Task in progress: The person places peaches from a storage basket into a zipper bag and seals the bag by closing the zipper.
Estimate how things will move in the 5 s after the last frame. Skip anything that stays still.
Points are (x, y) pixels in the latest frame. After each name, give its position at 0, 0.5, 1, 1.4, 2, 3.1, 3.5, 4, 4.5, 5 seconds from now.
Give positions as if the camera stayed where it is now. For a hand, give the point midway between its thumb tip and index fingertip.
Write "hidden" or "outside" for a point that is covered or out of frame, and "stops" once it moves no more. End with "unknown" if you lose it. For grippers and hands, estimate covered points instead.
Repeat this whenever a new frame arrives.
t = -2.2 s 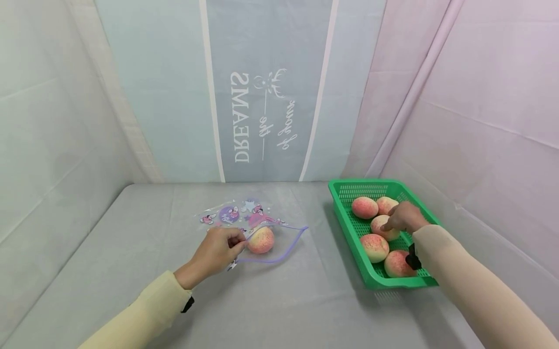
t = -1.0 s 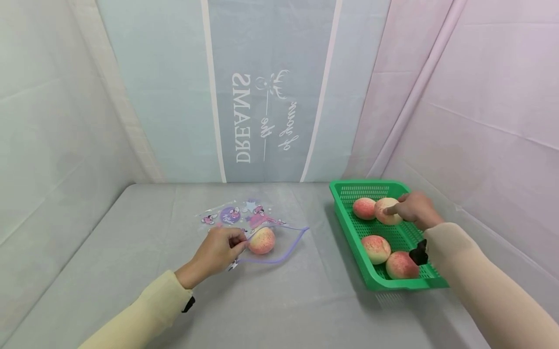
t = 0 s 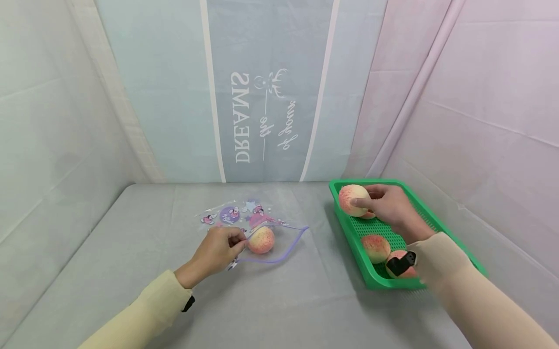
yellow-pink peach: (261, 240) (261, 240) (261, 240) (261, 240) (261, 240) (250, 227) (246, 221) (244, 212) stops
pale yellow-pink peach: (354, 201) (335, 206) (319, 215) (309, 227) (293, 241) (267, 245) (258, 240) (248, 231) (243, 228) (239, 225)
right hand: (360, 197) (342, 203) (327, 213) (315, 225) (298, 241) (270, 244) (262, 240) (256, 233) (250, 237) (256, 241)

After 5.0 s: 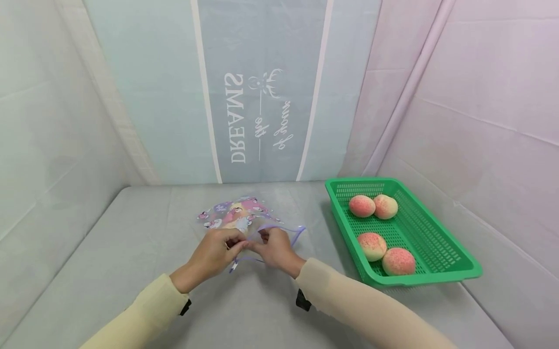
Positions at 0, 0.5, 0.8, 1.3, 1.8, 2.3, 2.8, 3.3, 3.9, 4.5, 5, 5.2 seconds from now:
yellow-pink peach: (371, 246) (371, 246) (371, 246) (371, 246) (371, 246) (371, 246) (371, 246) (372, 246) (369, 228) (363, 217) (346, 217) (338, 218)
right hand: (252, 242) (270, 243) (286, 234) (324, 208) (353, 207) (370, 225) (375, 239) (374, 244) (373, 226) (368, 214) (353, 213) (347, 213)

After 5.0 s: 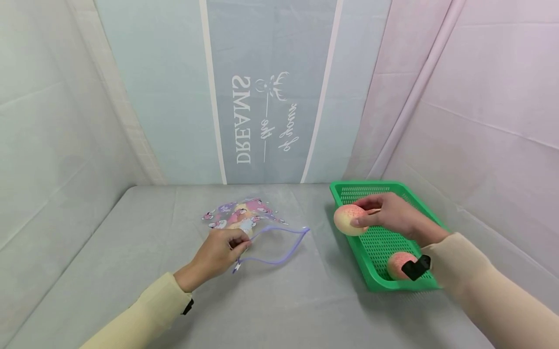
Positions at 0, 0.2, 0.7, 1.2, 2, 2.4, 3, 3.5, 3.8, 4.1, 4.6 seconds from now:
yellow-pink peach: (351, 220) (344, 220) (331, 227) (317, 238) (297, 249) (292, 250) (277, 247) (270, 243) (268, 241) (266, 237) (261, 229)
right hand: (358, 216) (351, 216) (339, 223) (324, 235) (303, 247) (296, 250) (283, 246) (274, 239) (272, 238) (269, 236) (260, 236)

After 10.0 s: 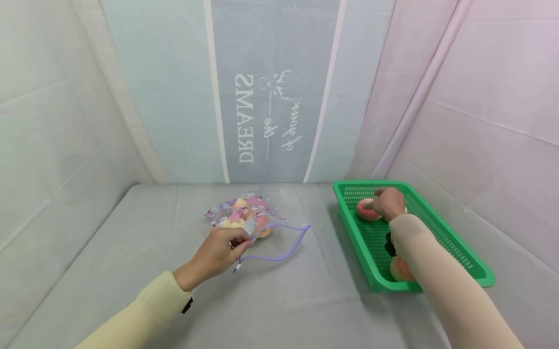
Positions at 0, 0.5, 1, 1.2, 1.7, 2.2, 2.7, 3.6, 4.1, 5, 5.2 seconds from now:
rosy pink peach: (369, 209) (369, 209) (369, 209) (369, 208) (371, 204) (368, 196) (355, 184) (323, 205) (310, 211) (294, 234) (289, 237)
right hand: (376, 199) (378, 205) (379, 209) (379, 212) (380, 208) (379, 194) (364, 186) (331, 204) (317, 215) (300, 239) (294, 242)

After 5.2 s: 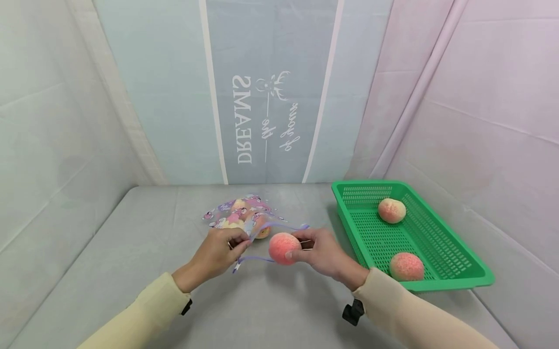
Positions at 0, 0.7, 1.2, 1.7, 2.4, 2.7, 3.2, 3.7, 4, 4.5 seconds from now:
rosy pink peach: (285, 249) (265, 248) (258, 246) (254, 241) hidden hidden hidden hidden hidden hidden
right hand: (291, 250) (268, 248) (261, 245) (256, 246) (258, 243) (257, 243) (251, 243) (252, 245) (262, 242) (273, 243)

